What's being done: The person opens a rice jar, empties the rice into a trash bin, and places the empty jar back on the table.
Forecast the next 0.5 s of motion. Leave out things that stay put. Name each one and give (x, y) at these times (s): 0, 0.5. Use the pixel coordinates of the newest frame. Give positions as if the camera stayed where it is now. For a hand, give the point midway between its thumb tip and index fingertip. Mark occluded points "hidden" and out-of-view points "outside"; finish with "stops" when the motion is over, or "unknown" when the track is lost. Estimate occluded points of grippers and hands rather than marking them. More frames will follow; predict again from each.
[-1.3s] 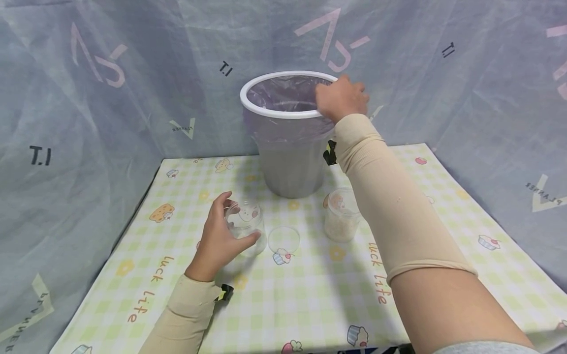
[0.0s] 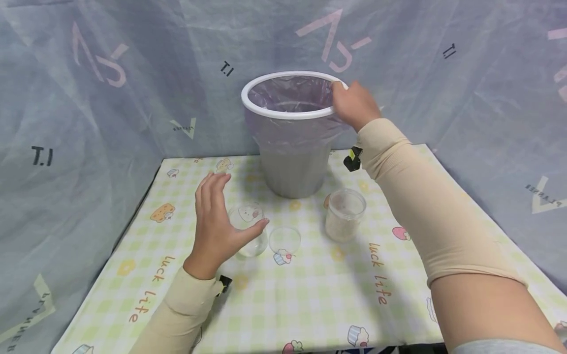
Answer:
left hand: (249, 198) (281, 189)

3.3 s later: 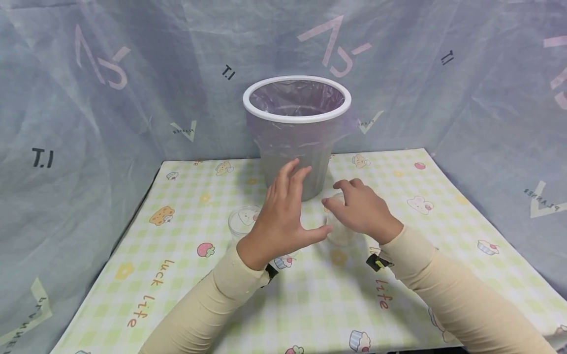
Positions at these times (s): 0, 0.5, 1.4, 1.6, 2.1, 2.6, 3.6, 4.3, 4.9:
clear jar with rice: (339, 226) (338, 225) (337, 224) (337, 223) (329, 217) (321, 215) (314, 212) stops
clear plastic screw lid: (339, 206) (339, 206) (339, 206) (339, 206) (333, 201) (328, 196) (321, 194) stops
right hand: (331, 193) (329, 204) (326, 204) (325, 204) (320, 197) (316, 192) (306, 188) (309, 187) (315, 181)

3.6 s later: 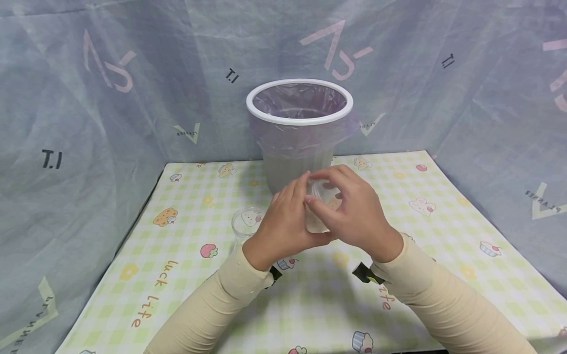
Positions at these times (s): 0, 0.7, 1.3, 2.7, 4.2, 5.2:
left hand: (323, 204) (324, 206) (318, 203) (316, 205) (318, 210) (326, 216)
right hand: (309, 188) (312, 188) (317, 182) (319, 187) (318, 189) (317, 199)

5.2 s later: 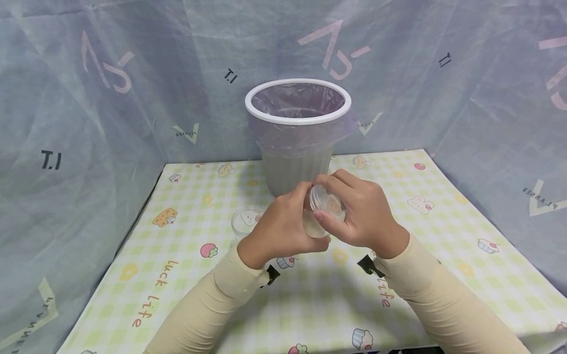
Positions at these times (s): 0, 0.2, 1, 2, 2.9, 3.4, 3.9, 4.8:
left hand: (325, 215) (321, 212) (311, 202) (320, 211) (317, 210) (319, 212) (324, 217) (318, 212)
right hand: (315, 197) (312, 193) (314, 184) (317, 191) (316, 187) (316, 190) (315, 197) (315, 192)

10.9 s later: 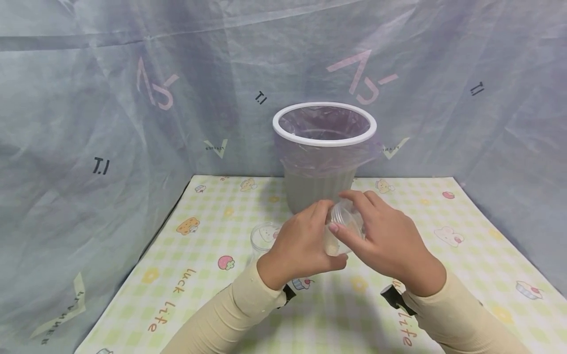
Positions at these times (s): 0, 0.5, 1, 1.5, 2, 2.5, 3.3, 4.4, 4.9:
clear jar with rice: (338, 235) (336, 235) (337, 235) (337, 236) (339, 239) (341, 241) (342, 240) (334, 217) (334, 216)
clear plastic screw lid: (347, 218) (347, 219) (348, 219) (348, 220) (351, 226) (353, 230) (357, 234) (377, 242) (374, 260)
left hand: (341, 234) (341, 234) (341, 235) (342, 236) (345, 242) (346, 245) (346, 242) (338, 225) (337, 224)
right hand: (338, 212) (336, 214) (338, 212) (337, 214) (336, 220) (339, 226) (345, 229) (366, 237) (366, 256)

